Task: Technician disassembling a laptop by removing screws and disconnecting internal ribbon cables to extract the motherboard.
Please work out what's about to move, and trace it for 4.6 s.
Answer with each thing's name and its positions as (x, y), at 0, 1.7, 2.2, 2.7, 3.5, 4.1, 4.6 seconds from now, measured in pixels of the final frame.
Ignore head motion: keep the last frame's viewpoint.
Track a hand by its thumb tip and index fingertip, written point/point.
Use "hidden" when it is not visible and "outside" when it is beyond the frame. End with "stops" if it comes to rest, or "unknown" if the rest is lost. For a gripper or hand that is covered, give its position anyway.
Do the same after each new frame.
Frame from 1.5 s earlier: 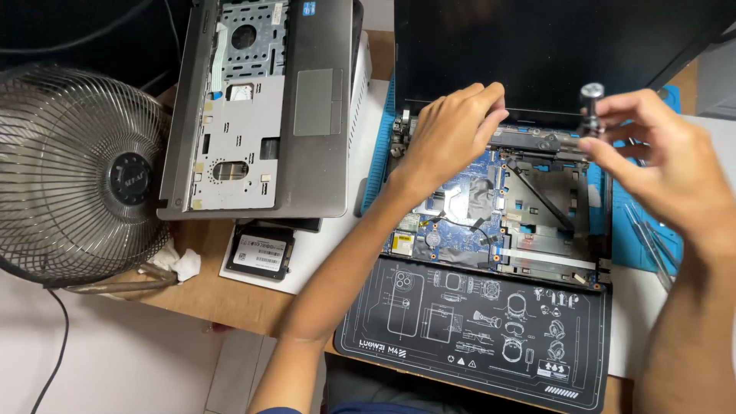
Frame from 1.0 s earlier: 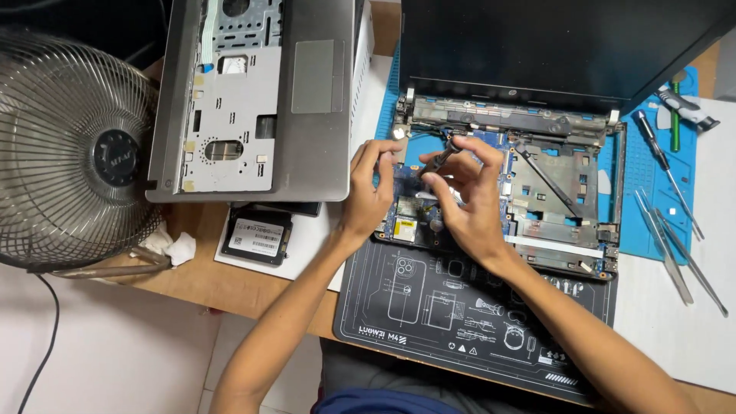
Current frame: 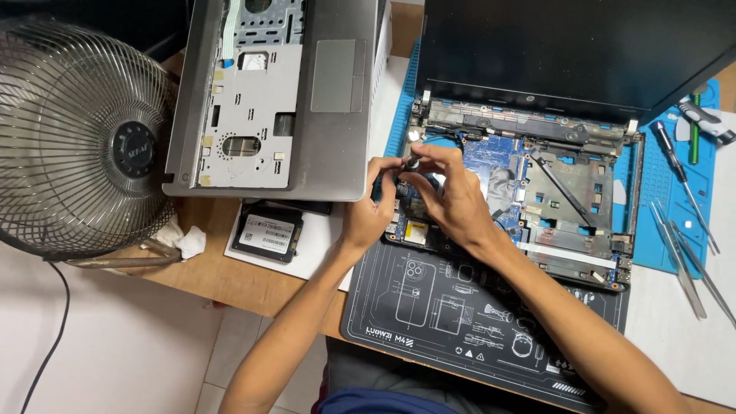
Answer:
black precision screwdriver with silver cap: (412, 156) (400, 167) (392, 161) (398, 166) (404, 165) stops
left hand: (390, 171)/(405, 163) (408, 175)/(411, 167) (408, 176)/(383, 147) (402, 180)/(395, 155) (403, 180)/(399, 149) (393, 192)/(401, 154) (393, 198)/(405, 156)
right hand: (409, 177)/(417, 147) (626, 163)/(630, 179) unknown

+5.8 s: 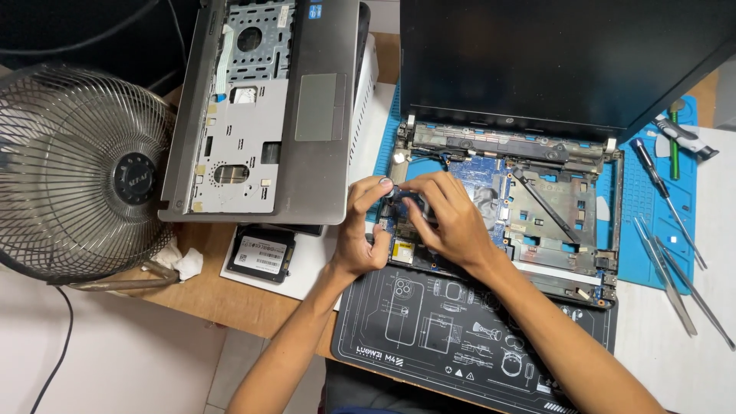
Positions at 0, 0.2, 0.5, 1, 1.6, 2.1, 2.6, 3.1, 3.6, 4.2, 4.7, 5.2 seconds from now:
black precision screwdriver with silver cap: (392, 192) (393, 193) (394, 192) (408, 198) (418, 196) (425, 191) (421, 196) (433, 190) (409, 212) (410, 219) (408, 228) (409, 225)
left hand: (377, 226)/(390, 183) (377, 226)/(393, 187) (377, 229)/(396, 184) (385, 230)/(418, 200) (387, 211)/(400, 189) (393, 196)/(397, 193) (398, 201)/(400, 193) (397, 204)/(404, 194) (371, 210)/(389, 192) (377, 224)/(415, 215) (377, 228)/(414, 223) (377, 228)/(416, 223)
right hand: (405, 200)/(400, 191) (404, 200)/(401, 189) (401, 203)/(400, 189) (403, 204)/(400, 193) (410, 201)/(410, 191) (415, 195)/(416, 182) (412, 202)/(414, 191) (420, 201)/(414, 193) (397, 222)/(398, 215) (396, 228)/(399, 221) (395, 235)/(402, 226) (393, 233)/(408, 225)

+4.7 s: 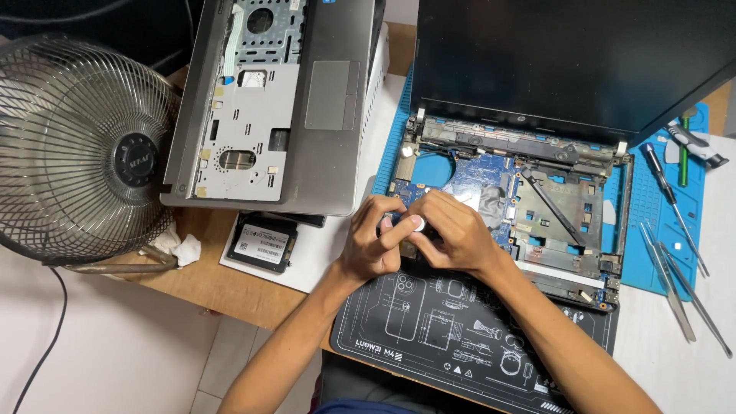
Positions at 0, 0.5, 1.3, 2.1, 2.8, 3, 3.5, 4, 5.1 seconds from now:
left hand: (384, 222)/(423, 219) (383, 223)/(424, 219) (382, 221)/(408, 213) (378, 218)/(408, 209) stops
right hand: (401, 231)/(409, 222) (400, 228)/(415, 221) (397, 235)/(394, 217) (401, 234)/(396, 221) (399, 232)/(395, 214) (398, 234)/(394, 212) (403, 234)/(394, 210) (404, 232)/(395, 211) (403, 232)/(401, 216)

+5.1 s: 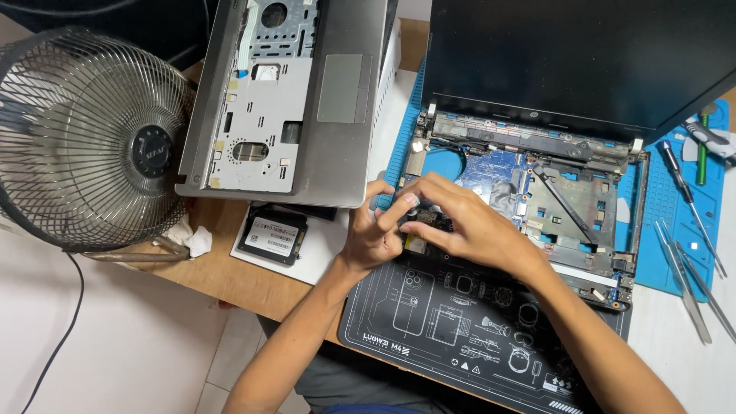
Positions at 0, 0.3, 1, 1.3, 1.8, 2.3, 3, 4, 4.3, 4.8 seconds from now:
black precision screwdriver with silver cap: (411, 207) (412, 204) (438, 175) (442, 167) (430, 177) (442, 166) (593, 206) (672, 267) (681, 272) (703, 285)
left hand: (378, 209)/(414, 200) (378, 207)/(412, 194) (410, 204)/(417, 198) (405, 199)/(409, 197) (408, 202)/(409, 200) (413, 206)/(412, 195) (425, 208)/(424, 207) (540, 247)/(536, 238) (595, 237)/(598, 231) (620, 259)/(627, 257)
right hand: (405, 225)/(403, 209) (418, 218)/(411, 210) (434, 188)/(433, 168) (433, 185)/(433, 163) (426, 192)/(424, 173) (433, 185)/(434, 164) (574, 218)/(594, 197) (648, 267)/(713, 279) (663, 274)/(727, 283) (689, 287)/outside

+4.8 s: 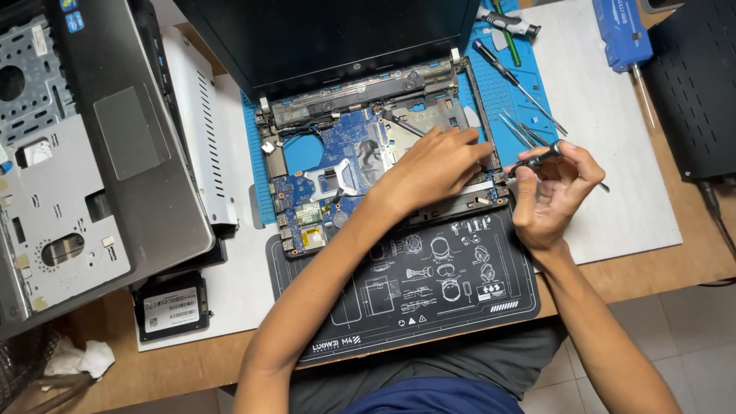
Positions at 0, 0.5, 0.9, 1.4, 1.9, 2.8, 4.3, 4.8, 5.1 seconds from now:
black precision screwdriver with silver cap: (534, 161) (529, 166) (529, 176) (519, 176) stops
left hand: (478, 166)/(483, 162) (476, 181)/(489, 180) (472, 188)/(482, 184) (480, 185)/(474, 189) stops
right hand: (528, 167)/(562, 151) (520, 167)/(559, 152) (510, 181)/(558, 175) (516, 184)/(547, 173) (516, 183)/(554, 180) (520, 184)/(552, 174) stops

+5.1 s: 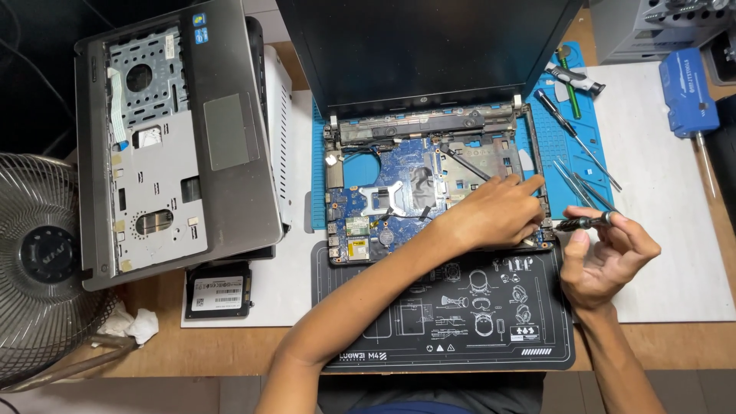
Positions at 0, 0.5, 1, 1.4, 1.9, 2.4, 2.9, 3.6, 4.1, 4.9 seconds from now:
black precision screwdriver with silver cap: (583, 223) (574, 225) (577, 223) (574, 223) (595, 228) (605, 231) (590, 230) (567, 242) (589, 240) (576, 241)
left hand: (535, 229)/(530, 226) (535, 229)/(528, 227) (534, 230)/(530, 227) (535, 224)/(526, 229) (546, 229)/(551, 211) (550, 211)/(549, 207) (551, 222)/(551, 210) (546, 196)/(549, 195) (536, 171)/(532, 165) (450, 239)/(460, 234)
right hand: (578, 231)/(612, 223) (567, 228)/(605, 229) (573, 231)/(609, 225) (564, 231)/(606, 224) (586, 230)/(638, 235) (591, 228)/(653, 236) (580, 228)/(632, 228) (550, 230)/(572, 221) (565, 216)/(574, 219) (543, 222)/(564, 223)

